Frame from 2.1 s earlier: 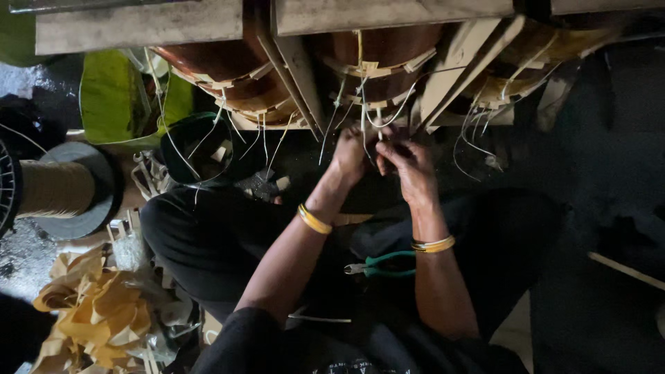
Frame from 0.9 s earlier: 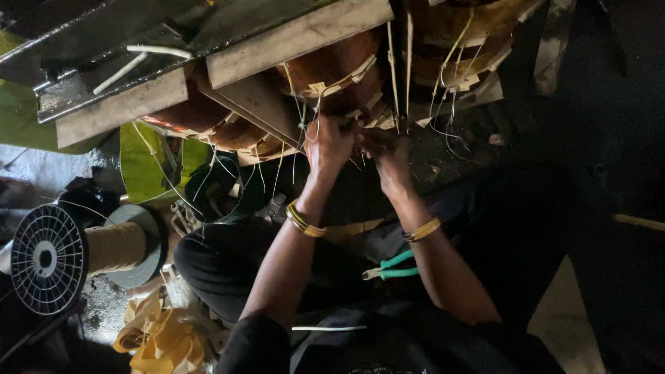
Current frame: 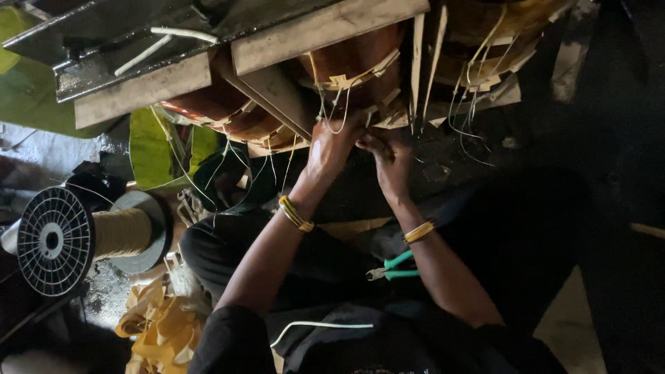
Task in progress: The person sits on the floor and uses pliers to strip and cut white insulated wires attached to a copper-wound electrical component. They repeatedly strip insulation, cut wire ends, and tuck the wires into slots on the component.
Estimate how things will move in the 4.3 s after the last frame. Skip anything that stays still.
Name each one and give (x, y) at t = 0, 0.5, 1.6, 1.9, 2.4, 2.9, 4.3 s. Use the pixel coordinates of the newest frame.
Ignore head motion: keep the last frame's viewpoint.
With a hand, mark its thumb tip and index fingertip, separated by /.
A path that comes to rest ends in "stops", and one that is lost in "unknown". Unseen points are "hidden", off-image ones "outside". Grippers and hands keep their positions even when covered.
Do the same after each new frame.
right hand: (370, 137)/(369, 129) (373, 131)/(364, 131) (370, 139)/(379, 134) (363, 146)/(363, 139) (366, 143)/(374, 136) (368, 142)/(376, 128) (377, 136)/(371, 144)

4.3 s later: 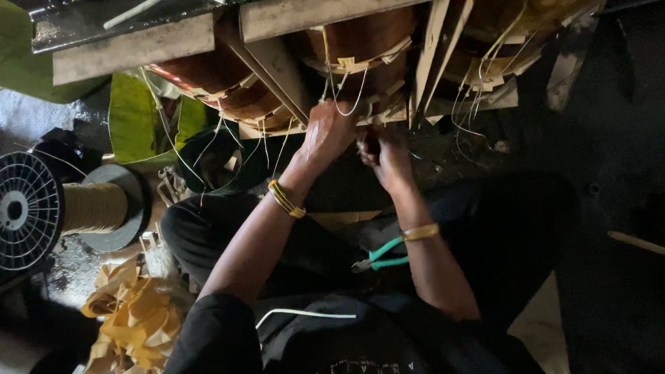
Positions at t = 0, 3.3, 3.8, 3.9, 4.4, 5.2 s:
green-handled cutting pliers: (379, 259) (436, 168) (422, 227) (415, 239) (404, 325) (455, 227)
long white insulation sleeve: (301, 313) (301, 313) (301, 313) (301, 313) (301, 313) (353, 239)
white-sleeved wire pair: (365, 122) hidden hidden hidden hidden (391, 91)
right hand: (378, 129)/(370, 136) (432, 152)/(427, 155) (427, 236)/(426, 230) (425, 257)/(427, 245) (405, 358)/(405, 326) (447, 237)/(440, 225)

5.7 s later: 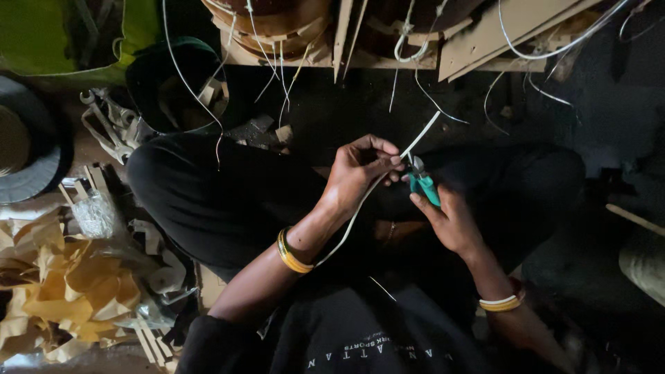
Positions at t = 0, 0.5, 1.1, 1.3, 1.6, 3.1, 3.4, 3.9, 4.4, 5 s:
green-handled cutting pliers: (423, 184) (426, 180) (434, 183) (443, 179) (422, 194) (408, 224) stops
long white insulation sleeve: (355, 213) (343, 230) (359, 224) (365, 225) (358, 225) (334, 256) stops
short white sleeve piece: hidden hidden hidden hidden (410, 104) (436, 149) (438, 129) (429, 115) (421, 101) (406, 116)
thin coil lead wire: hidden hidden hidden hidden hidden hidden (425, 4) hidden hidden (412, 70)
left hand: (396, 157)/(396, 151) (404, 167)/(414, 150) (404, 185)/(426, 170) (407, 174)/(429, 150) (403, 147)/(419, 117) (410, 180)/(431, 173) (366, 137)/(387, 128) (401, 5)/(393, 1) (423, 17)/(414, 1) (431, 22)/(421, 10)
right hand: (412, 196)/(408, 180) (418, 191)/(424, 185) (420, 193)/(417, 178) (428, 190)/(430, 183) (415, 203)/(416, 192) (440, 177)/(435, 166) (440, 125)/(441, 110) (425, 17)/(411, 15) (421, 92)/(437, 54) (404, 116)/(404, 94)

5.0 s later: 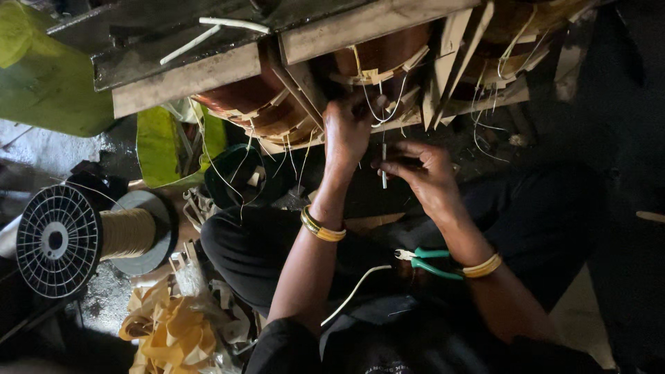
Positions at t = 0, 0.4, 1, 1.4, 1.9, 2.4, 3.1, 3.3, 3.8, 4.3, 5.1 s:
short white sleeve piece: (384, 166) (384, 160) (384, 139) hidden hidden hidden (383, 88) (383, 90) (384, 84) (382, 88) (379, 94)
thin coil lead wire: (383, 133) (386, 128) (381, 100) (383, 95) (384, 99) (384, 106) (389, 110) (390, 111) (391, 108) hidden hidden
left hand: (383, 100)/(378, 94) (383, 100)/(379, 95) (382, 103)/(378, 101) (388, 94)/(374, 95) (382, 103)/(374, 93) (386, 102)/(372, 93) (394, 96)/(379, 93) (386, 104)/(386, 102) (393, 93)/(389, 95) (385, 92)/(389, 86) (392, 152)/(369, 121)
right hand: (382, 166)/(379, 151) (385, 159)/(382, 144) (390, 131)/(393, 96) (388, 131)/(382, 119) (392, 126)/(382, 118) (390, 131)/(381, 132) (398, 133)/(389, 136) (398, 130)/(390, 132) (398, 132)/(398, 140) (394, 132)/(392, 141) (396, 168)/(392, 163)

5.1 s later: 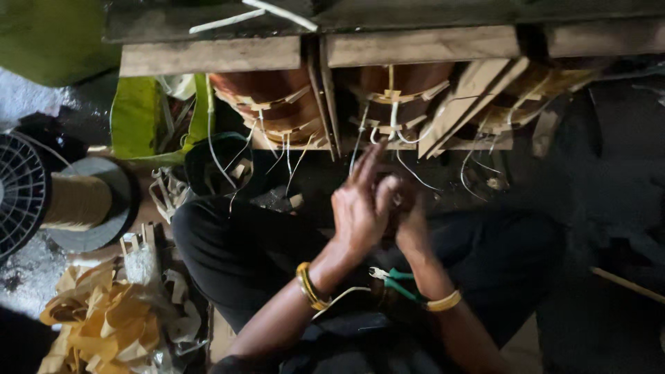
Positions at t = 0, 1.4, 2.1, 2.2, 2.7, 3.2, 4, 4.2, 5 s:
short white sleeve piece: (397, 198) (384, 199) (385, 160) (383, 158) (389, 147) (383, 124) (377, 110) (373, 116) hidden
thin coil lead wire: (357, 140) (376, 148) (381, 130) (381, 129) (384, 126) (387, 138) (379, 132) (374, 140) hidden
left hand: (395, 175)/(378, 140) (373, 130)/(382, 136) (381, 130)/(387, 133) (379, 130)/(387, 130) (388, 129)/(387, 131) (383, 136)/(389, 135) (380, 121)/(390, 128) (376, 136)/(368, 128) (382, 116)/(379, 106)
right hand: (387, 190)/(384, 184) (382, 194)/(383, 185) (381, 143)/(398, 135) (380, 138)/(396, 132) (386, 160)/(387, 155) (389, 150)/(384, 145) (388, 158)/(385, 150) (409, 143)/(403, 136) (409, 118)/(410, 109)

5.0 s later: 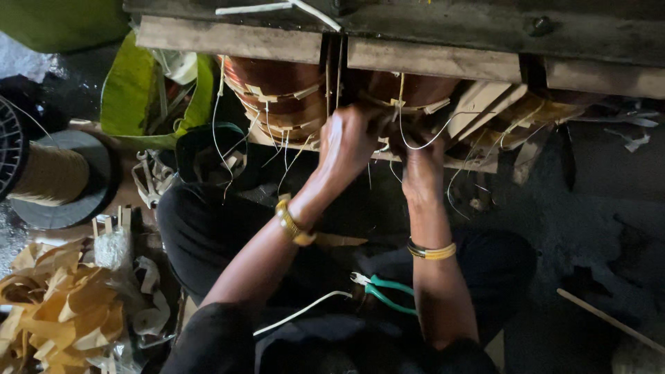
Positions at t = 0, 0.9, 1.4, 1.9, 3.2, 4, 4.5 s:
left hand: (383, 123)/(381, 113) (383, 127)/(390, 116) (387, 128)/(394, 115) stops
right hand: (408, 128)/(409, 120) (402, 139)/(400, 130) (403, 141)/(412, 124) (395, 149)/(405, 130) (404, 146)/(413, 134) (399, 137)/(402, 124) (403, 139)/(410, 127)

